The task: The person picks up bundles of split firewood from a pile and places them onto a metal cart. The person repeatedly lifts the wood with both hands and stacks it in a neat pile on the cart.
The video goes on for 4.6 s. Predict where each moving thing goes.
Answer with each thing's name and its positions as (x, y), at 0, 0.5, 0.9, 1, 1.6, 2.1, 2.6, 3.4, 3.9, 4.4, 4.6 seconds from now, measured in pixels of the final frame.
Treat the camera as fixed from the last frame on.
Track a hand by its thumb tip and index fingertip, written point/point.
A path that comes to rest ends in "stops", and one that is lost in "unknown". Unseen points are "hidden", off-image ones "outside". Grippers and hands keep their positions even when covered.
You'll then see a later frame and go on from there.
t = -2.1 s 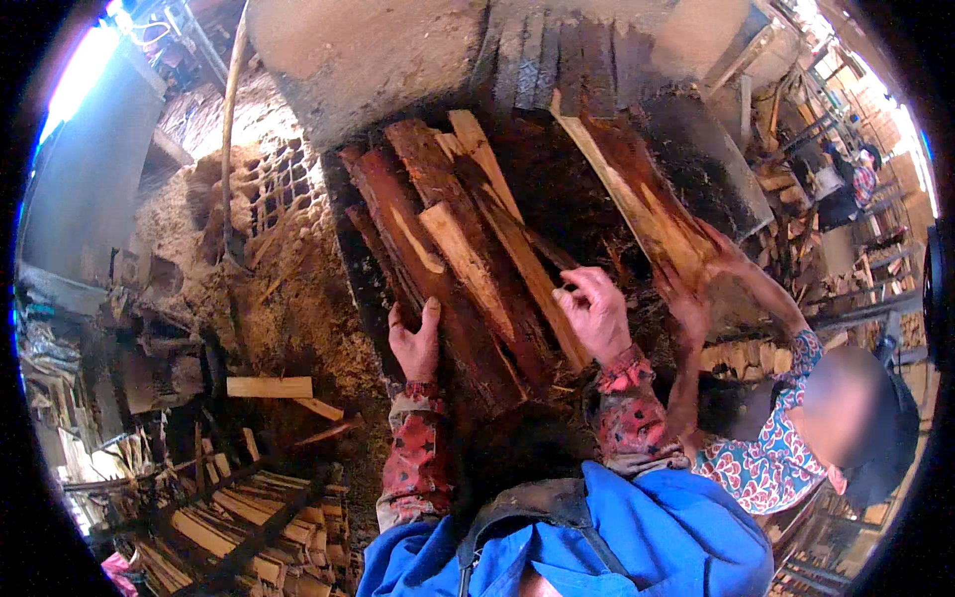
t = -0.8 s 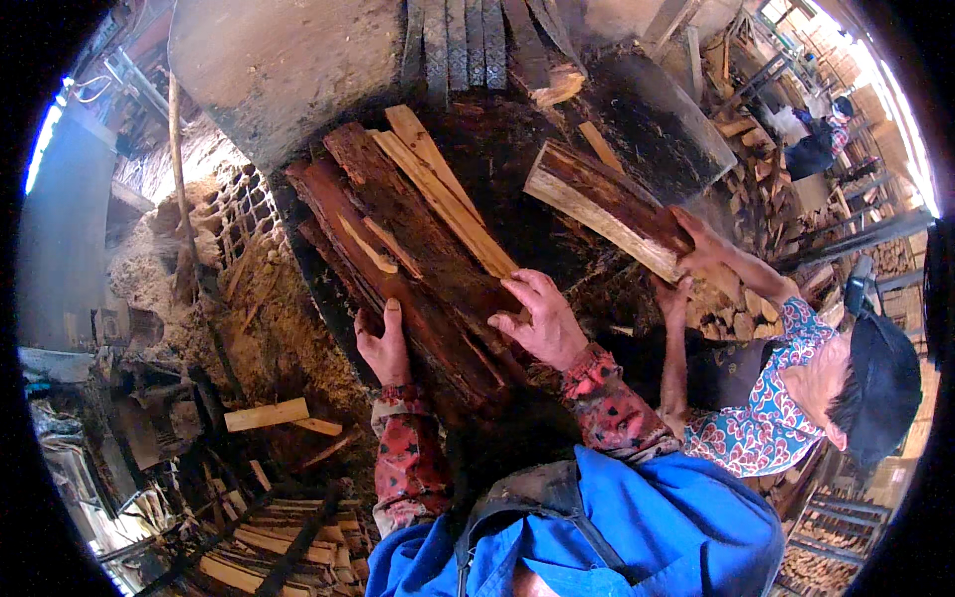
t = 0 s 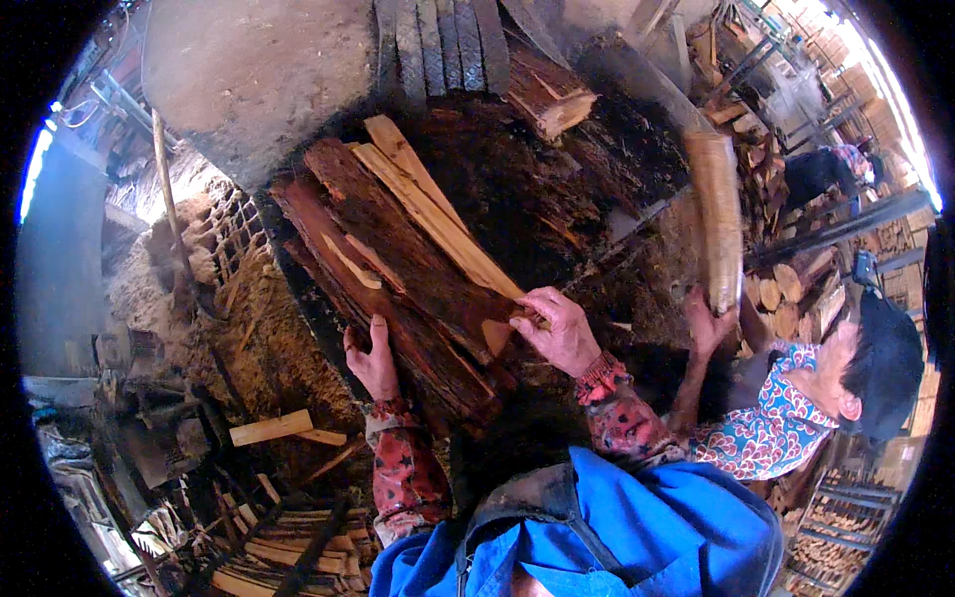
tapered split wood slab: (534, 82) (534, 82) (541, 97) (540, 99) (572, 158) (466, 199) (466, 199) (428, 231) (413, 227) (383, 172) (383, 172)
narrow wood stick: hidden hidden hidden hidden hidden (400, 172) (410, 181) (393, 142) (346, 164) stops
long pale plank with bark edge: hidden hidden hidden hidden hidden hidden hidden (584, 183) (584, 183) (598, 166) (617, 179)
right hand: (518, 322)/(523, 302) (559, 200)/(567, 186) (561, 125)/(587, 97) (565, 134)/(588, 106) (617, 228)/(621, 222) (482, 332)/(488, 301) (498, 239)/(512, 211) (452, 216)/(470, 207) (478, 309)/(487, 267) (610, 251)/(629, 227) (626, 282)/(644, 258)

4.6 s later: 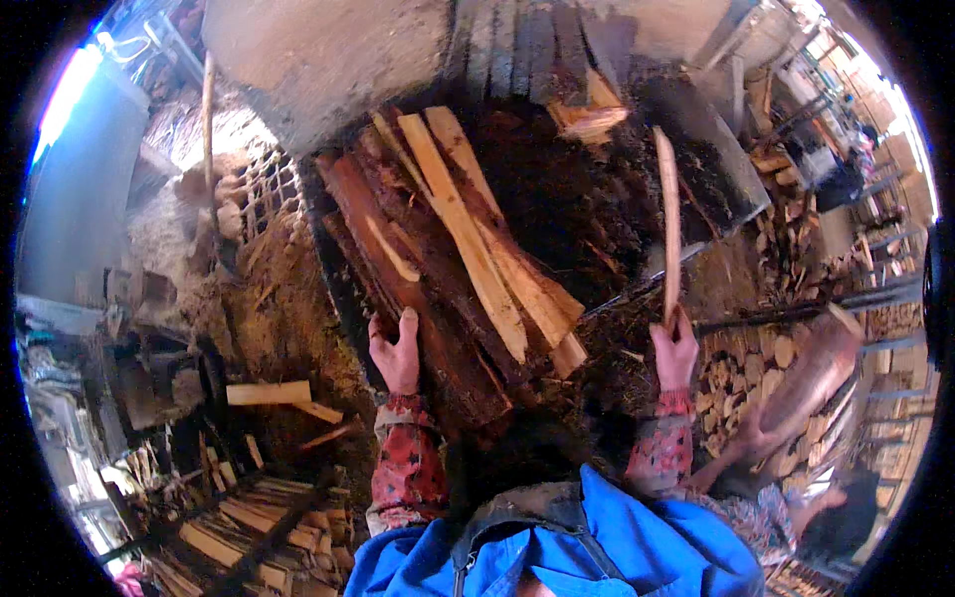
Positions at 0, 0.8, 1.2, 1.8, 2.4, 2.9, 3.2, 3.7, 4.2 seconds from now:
long pale plank with bark edge: (670, 224) (437, 242) (433, 231) stops
narrow dark bark strip: hidden (554, 108) (553, 113) (561, 125) (593, 229) (465, 247) (463, 243) stops
right hand: (656, 325)/(677, 305) (509, 311)/(518, 273) (555, 156)/(573, 142) (567, 192)/(574, 184) (620, 319)/(615, 308) (508, 345)/(522, 315) (518, 337)/(538, 305) (517, 334)/(534, 305) (516, 327)/(532, 303)

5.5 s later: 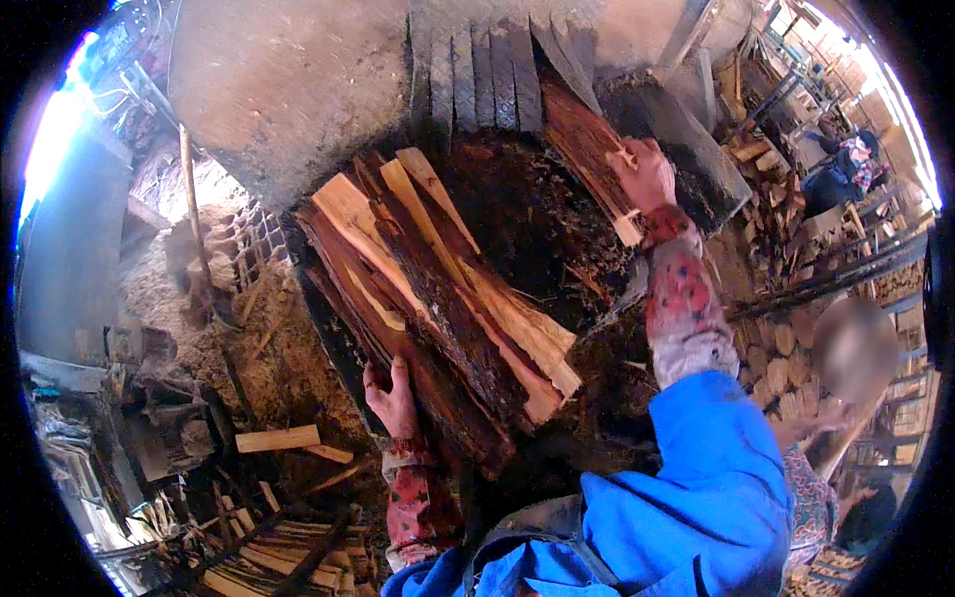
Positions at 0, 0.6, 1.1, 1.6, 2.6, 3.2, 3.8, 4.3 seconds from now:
long reddish bark slab: (585, 149) (592, 163) (599, 228) (507, 225) (466, 267) stops
thin pale wood strip: hidden hidden hidden hidden (563, 224) (470, 238) (487, 255) (487, 255)
flat orange-faced slab: hidden hidden hidden hidden hidden (643, 316) (535, 229) (482, 233)
right hand: (610, 155)/(626, 142) (622, 170)/(633, 161) (654, 330)/(662, 324) (584, 359)/(592, 340) (595, 303)/(602, 276) (526, 319)/(536, 299) (592, 291)/(603, 260) (526, 273)/(525, 261)

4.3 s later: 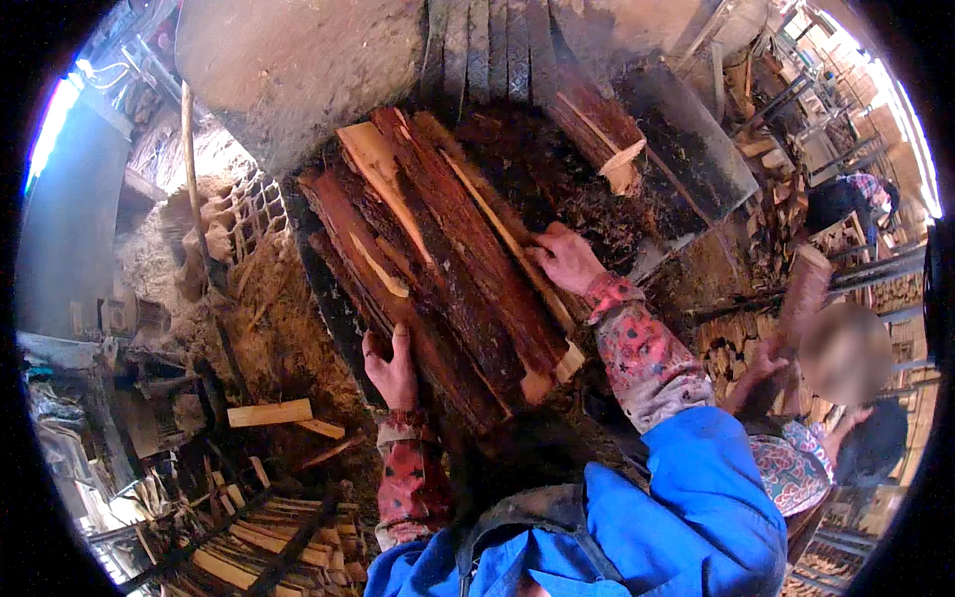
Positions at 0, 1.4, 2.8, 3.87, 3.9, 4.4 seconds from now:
bundle of bark-covered wood slabs: (437, 276) (437, 276) (437, 276) (449, 368) (452, 370) (453, 377)
flat orange-faced slab: (492, 209) (512, 216) hidden hidden hidden hidden
reddish bark offcut: (597, 122) (628, 131) (485, 234) hidden hidden hidden
left hand: (397, 329)/(384, 323) (396, 331)/(378, 324) (397, 331)/(380, 326) (418, 424)/(420, 423) (418, 429)/(421, 427) (403, 419)/(429, 398)
right hand: (535, 253)/(534, 241) (648, 162)/(656, 154) (514, 232)/(530, 223) (522, 344)/(535, 304) (523, 350)/(535, 309) (525, 340)/(536, 314)

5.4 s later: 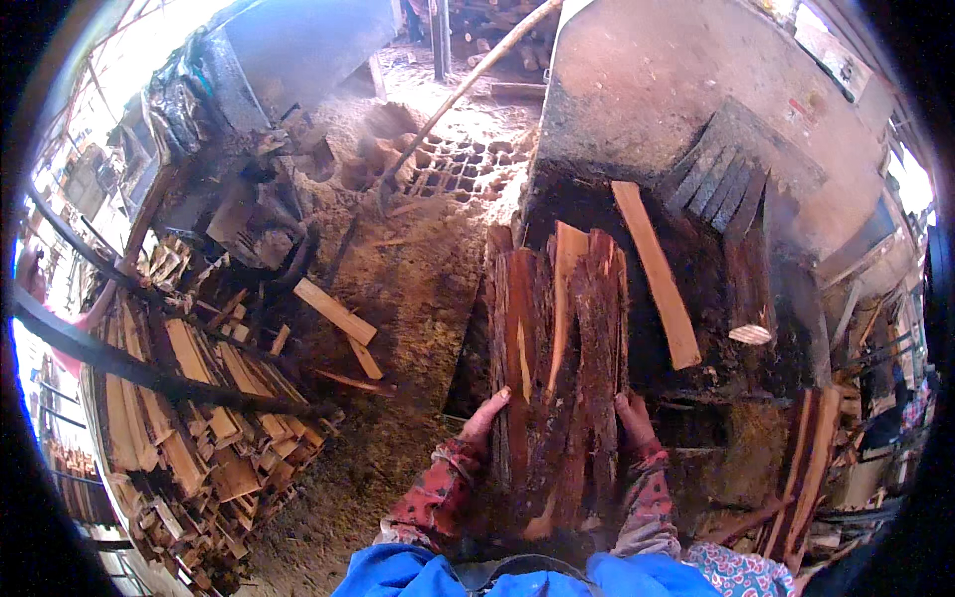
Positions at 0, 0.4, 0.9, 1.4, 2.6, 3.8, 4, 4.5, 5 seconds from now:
bundle of bark-covered wood slabs: (555, 366) (545, 376) (519, 381) (491, 388) (312, 537) outside hidden hidden hidden
left hand: (506, 388)/(524, 392) (504, 417)/(517, 418) (483, 448)/(498, 432) (454, 478)/(459, 454) outside/(385, 595) unknown
right hand: (618, 393)/(613, 386) (604, 406)/(605, 389) (588, 411)/(585, 389) (569, 416)/(555, 385) (372, 468)/(345, 437) unknown

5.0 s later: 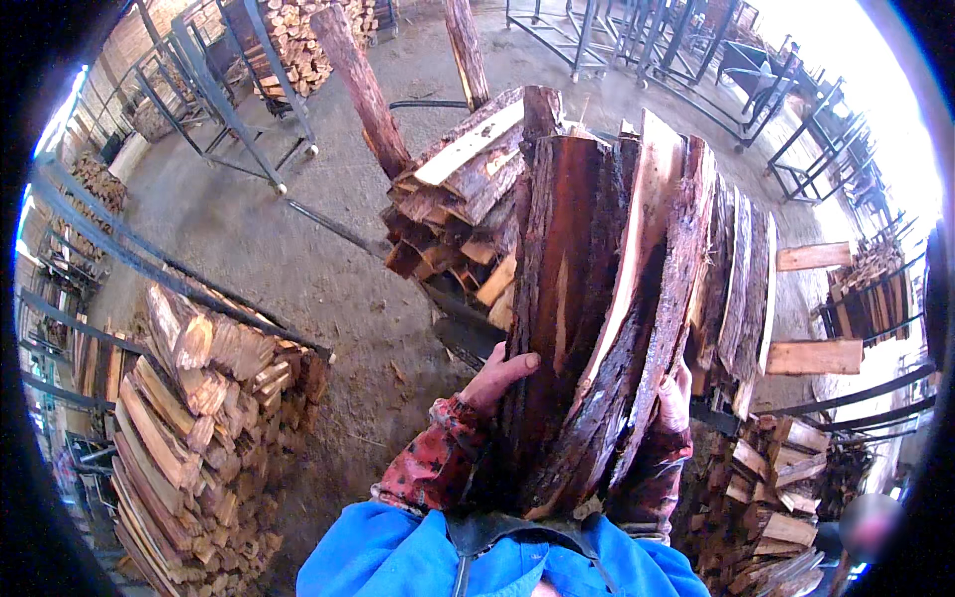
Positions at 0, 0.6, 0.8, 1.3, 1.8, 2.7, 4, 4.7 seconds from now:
bundle of bark-covered wood slabs: (597, 306) (592, 215) (597, 216) (597, 216) (597, 216) (597, 216) hidden hidden
left hand: (534, 358)/(546, 334) (554, 148)/(552, 169) (592, 208)/(562, 169) (587, 232)/(563, 188) (577, 221)/(565, 188) (546, 458)/(539, 449) outside/(580, 596) outside
right hand: (661, 379)/(657, 340) (653, 221)/(642, 222) (627, 234)/(656, 227) (595, 315)/(622, 304) (521, 446)/(532, 447) (499, 558)/(494, 558) outside outside

